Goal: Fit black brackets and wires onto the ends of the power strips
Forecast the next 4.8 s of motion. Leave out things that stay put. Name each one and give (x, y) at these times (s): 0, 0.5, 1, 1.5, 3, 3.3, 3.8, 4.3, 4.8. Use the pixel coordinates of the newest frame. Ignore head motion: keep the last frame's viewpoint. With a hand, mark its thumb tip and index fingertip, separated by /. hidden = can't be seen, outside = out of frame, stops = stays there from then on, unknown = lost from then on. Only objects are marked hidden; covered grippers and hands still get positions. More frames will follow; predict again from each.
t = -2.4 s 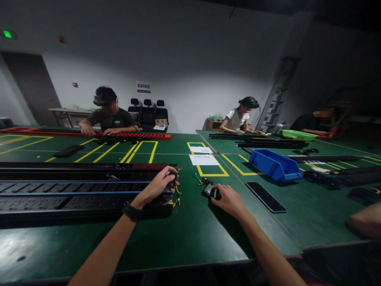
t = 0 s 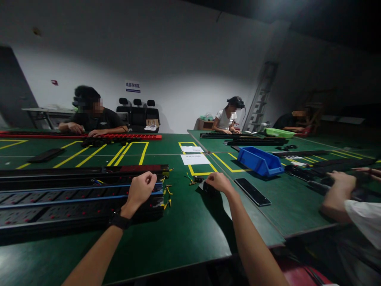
grey metal bracket with black terminals: (208, 188) (206, 186) (211, 181) (216, 185) stops
left hand: (156, 175)/(152, 185) (156, 175)/(152, 185) (156, 175)/(152, 185) (159, 179)/(155, 188) (161, 183)/(158, 189) (162, 184)/(158, 191) (170, 207)/(162, 202) (165, 206)/(163, 206) (168, 202)/(164, 206)
right hand: (207, 180)/(208, 183) (206, 196)/(203, 178) (209, 186)/(211, 179) (193, 184)/(190, 181) (184, 193)/(179, 190) (184, 193)/(178, 190) (176, 203)/(172, 200) (173, 209)/(170, 202) (181, 201)/(173, 199)

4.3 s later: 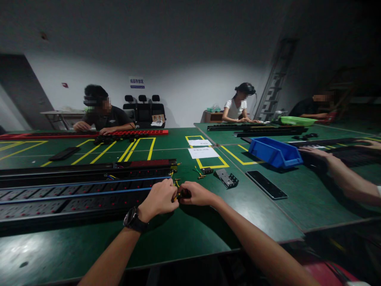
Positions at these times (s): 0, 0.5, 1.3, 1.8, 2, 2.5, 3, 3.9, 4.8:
left hand: (174, 199)/(172, 199) (177, 195)/(173, 199) (174, 201)/(174, 200) (176, 200)/(175, 199) (176, 198)/(175, 199) (177, 198)/(175, 200) (175, 198)/(175, 200) (175, 199)/(172, 201) (177, 188)/(179, 189)
right hand: (183, 202)/(180, 195) (190, 194)/(182, 192) (181, 198)/(180, 197) (180, 198)/(180, 198) (181, 198)/(181, 197) (192, 185)/(186, 184) (188, 193)/(183, 192) (174, 189)/(175, 189) (176, 188)/(177, 184)

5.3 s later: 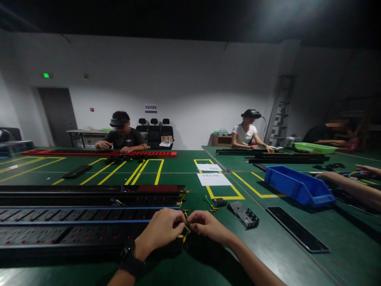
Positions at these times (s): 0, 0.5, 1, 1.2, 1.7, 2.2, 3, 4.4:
left hand: (182, 224)/(184, 227) (182, 227)/(181, 232) (180, 229)/(181, 234) (181, 230)/(182, 235) (185, 230)/(186, 235) (191, 237)/(185, 231) (185, 235)/(184, 237) (185, 233)/(182, 237)
right hand: (190, 230)/(188, 225) (188, 237)/(189, 236) (188, 237)/(188, 236) (189, 238)/(187, 234) (188, 236)/(187, 232) (189, 235)/(189, 232) (205, 208)/(201, 204) (224, 197)/(227, 204)

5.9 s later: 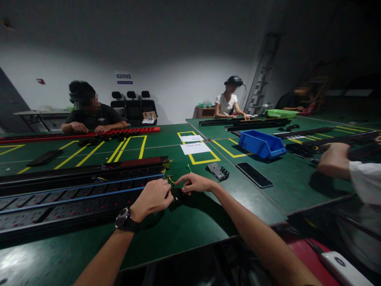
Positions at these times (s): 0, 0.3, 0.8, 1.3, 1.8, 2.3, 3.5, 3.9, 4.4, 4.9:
small black terminal block: (177, 197) (174, 201) (174, 199) (177, 190) (174, 190) (175, 189) (175, 190) (175, 190) (175, 190) (172, 198)
left hand: (170, 193)/(167, 196) (171, 191)/(167, 195) (173, 188)/(167, 196) (179, 194)/(168, 195) (170, 196)/(167, 196) (169, 196)/(167, 196) (170, 196)/(167, 195) (170, 196)/(167, 195) (170, 196)/(167, 196) (173, 185)/(163, 192)
right hand: (183, 192)/(175, 186) (181, 192)/(174, 188) (183, 194)/(173, 190) (178, 199)/(176, 192) (174, 195)/(175, 190) (174, 195)/(176, 191) (174, 195)/(175, 191) (174, 194)/(175, 190) (174, 195)/(175, 191) (187, 178)/(181, 177)

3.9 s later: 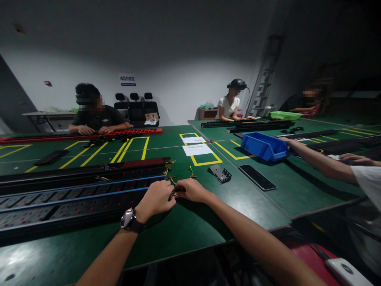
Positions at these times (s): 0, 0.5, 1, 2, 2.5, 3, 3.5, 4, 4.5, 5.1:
small black terminal block: (177, 191) (178, 191) (174, 199) stops
short yellow-green wire: (192, 170) (192, 170) (192, 170) (192, 170) (191, 170) (187, 173) (174, 178) (171, 171) (167, 174) (169, 178)
left hand: (172, 197)/(169, 196) (172, 197)/(170, 197) (176, 186)/(166, 193) (166, 176)/(160, 186) (166, 175)/(159, 185) (165, 176)/(159, 185) (175, 182)/(177, 176) (169, 176)/(170, 176) (165, 180)/(166, 179) (167, 180)/(169, 180)
right hand: (176, 195)/(177, 191) (176, 196)/(177, 192) (189, 179)/(184, 178) (202, 173)/(198, 173) (196, 176)/(195, 175) (190, 173)/(190, 176) (177, 179)/(176, 180) (179, 173)/(182, 176) stops

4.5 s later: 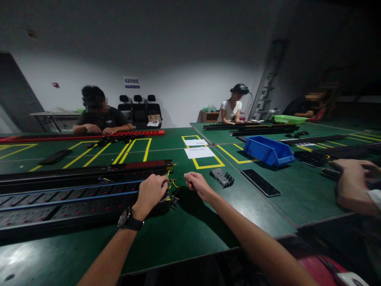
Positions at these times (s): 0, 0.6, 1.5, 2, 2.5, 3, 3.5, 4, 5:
short yellow-green wire: (168, 176) (171, 181) (168, 176) (171, 181) (173, 184) stops
right hand: (183, 174)/(186, 179) (184, 175)/(186, 180) (183, 175)/(187, 180) (191, 168)/(191, 175) (177, 187)/(178, 187) (193, 173)/(194, 176) (217, 162)/(216, 164) (230, 170)/(227, 167) (232, 170)/(233, 170)

